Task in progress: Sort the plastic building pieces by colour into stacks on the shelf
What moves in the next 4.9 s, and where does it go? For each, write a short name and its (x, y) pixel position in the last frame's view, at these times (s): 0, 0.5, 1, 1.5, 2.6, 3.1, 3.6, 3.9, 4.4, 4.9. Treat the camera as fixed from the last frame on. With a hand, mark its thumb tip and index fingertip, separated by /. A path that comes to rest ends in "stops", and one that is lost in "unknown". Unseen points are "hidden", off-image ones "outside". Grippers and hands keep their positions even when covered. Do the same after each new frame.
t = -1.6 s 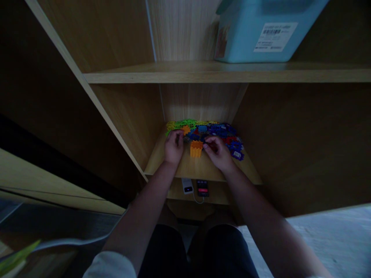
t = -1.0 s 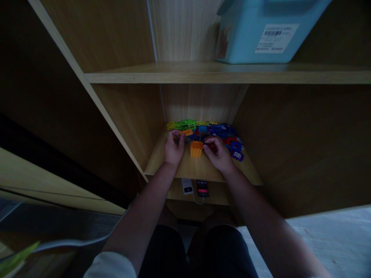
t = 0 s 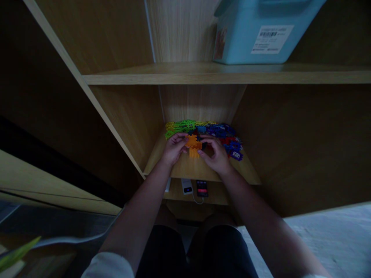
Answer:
orange building piece with white window: hidden hidden hidden hidden hidden hidden (208, 122) (211, 122) (207, 134) (207, 131)
left hand: (189, 139)/(187, 136) (187, 137)/(189, 137) (188, 137)/(189, 139) (188, 137)/(190, 139) (181, 134)/(186, 140) stops
right hand: (198, 151)/(201, 143) (199, 150)/(202, 145) (200, 149)/(204, 144) (200, 150)/(203, 144) (208, 129)/(212, 127) unknown

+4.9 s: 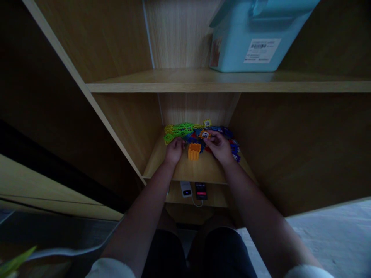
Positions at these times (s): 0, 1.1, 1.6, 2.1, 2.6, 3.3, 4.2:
orange building piece with white window: (205, 134) (203, 135) (205, 137) (205, 136) (199, 139) (195, 137) (196, 137)
left hand: (179, 138)/(184, 143) (182, 137)/(184, 142) (183, 138)/(184, 142) (185, 140)/(187, 141) (189, 146)/(197, 143) (182, 145)/(193, 139) (179, 145)/(193, 139)
right hand: (204, 139)/(207, 132) (203, 141)/(206, 133) (203, 140)/(209, 133) (206, 138)/(209, 134) (200, 143)/(203, 137) (199, 144)/(200, 132) (198, 143)/(198, 135)

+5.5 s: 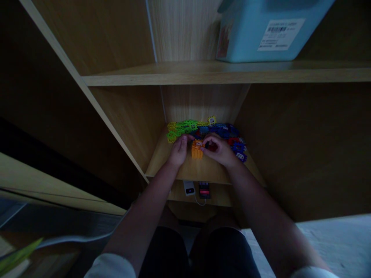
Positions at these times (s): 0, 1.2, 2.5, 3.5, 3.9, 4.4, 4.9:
left hand: (185, 137)/(193, 139) (185, 137)/(192, 140) (183, 139)/(188, 135) (184, 127)/(187, 124) (194, 133)/(195, 135) (184, 125)/(184, 123) (194, 130)/(194, 128)
right hand: (201, 148)/(204, 146) (201, 150)/(203, 147) (212, 134)/(213, 144) stops

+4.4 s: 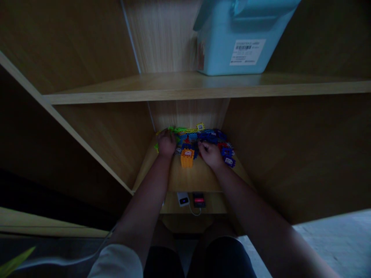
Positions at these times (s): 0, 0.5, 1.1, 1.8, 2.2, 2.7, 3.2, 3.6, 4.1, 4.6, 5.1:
plain orange square building piece: hidden hidden hidden hidden hidden (175, 132) (181, 138) (188, 140) (192, 137) (188, 139) (185, 140)
orange building piece with white window: hidden hidden hidden hidden (179, 127) (169, 132) (173, 136) (177, 141) (170, 134) (178, 139) (177, 140)
left hand: (173, 134)/(173, 131) (183, 139)/(184, 136) (186, 138)/(183, 136) (187, 139)/(183, 136) (182, 133)/(182, 130) (171, 136)/(164, 131) (175, 140)/(171, 138) (181, 143)/(176, 142) (171, 136)/(164, 131) (175, 139)/(178, 140) (178, 139)/(179, 141)
right hand: (198, 143)/(203, 153) (198, 143)/(202, 153) (197, 143)/(202, 153) (197, 144)/(202, 153) (197, 144)/(202, 153) (198, 144)/(202, 153) (197, 146)/(196, 145) (193, 150)/(189, 145) (196, 148)/(192, 142) (195, 151)/(190, 145) (192, 154)/(188, 146)

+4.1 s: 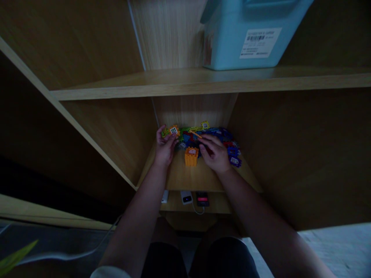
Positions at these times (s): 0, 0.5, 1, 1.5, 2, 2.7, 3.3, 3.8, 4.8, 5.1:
plain orange square building piece: (197, 135) (192, 137) (189, 138) (191, 139) (193, 140) (193, 143) (192, 150) stops
orange building piece with white window: (174, 131) (182, 136) (181, 138) (182, 139) (183, 138) (178, 137) stops
left hand: (175, 134)/(168, 129) (179, 137)/(182, 138) (182, 137)/(184, 139) (185, 139)/(185, 141) (187, 141)/(186, 142) (173, 133)/(180, 138) (175, 135)/(181, 139) (175, 135)/(181, 139) (174, 135)/(180, 139) (177, 137)/(178, 135)
right hand: (201, 147)/(197, 140) (200, 150)/(195, 143) (197, 152)/(192, 144) (196, 150)/(194, 147) (197, 149)/(198, 149) (196, 150)/(205, 147) (196, 157)/(203, 153) stops

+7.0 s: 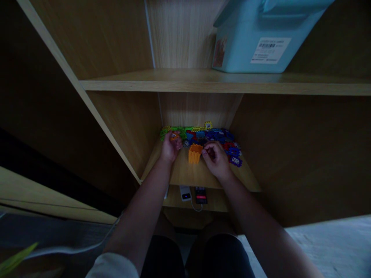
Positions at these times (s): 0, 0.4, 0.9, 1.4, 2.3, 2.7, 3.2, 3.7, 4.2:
orange building piece with white window: (174, 137) (173, 131) (185, 141) (191, 146) (197, 145) (197, 144) (197, 145) stops
left hand: (171, 127)/(179, 134) (175, 127)/(175, 134) (185, 136)/(182, 140) (191, 145)/(188, 146) (191, 145)/(190, 149) (188, 135)/(190, 145) (184, 133)/(183, 140) (186, 135)/(185, 141) (187, 136)/(187, 140)
right hand: (204, 151)/(205, 150) (204, 152)/(204, 151) (196, 158)/(197, 152) (193, 162)/(191, 153) (201, 155)/(201, 151) stops

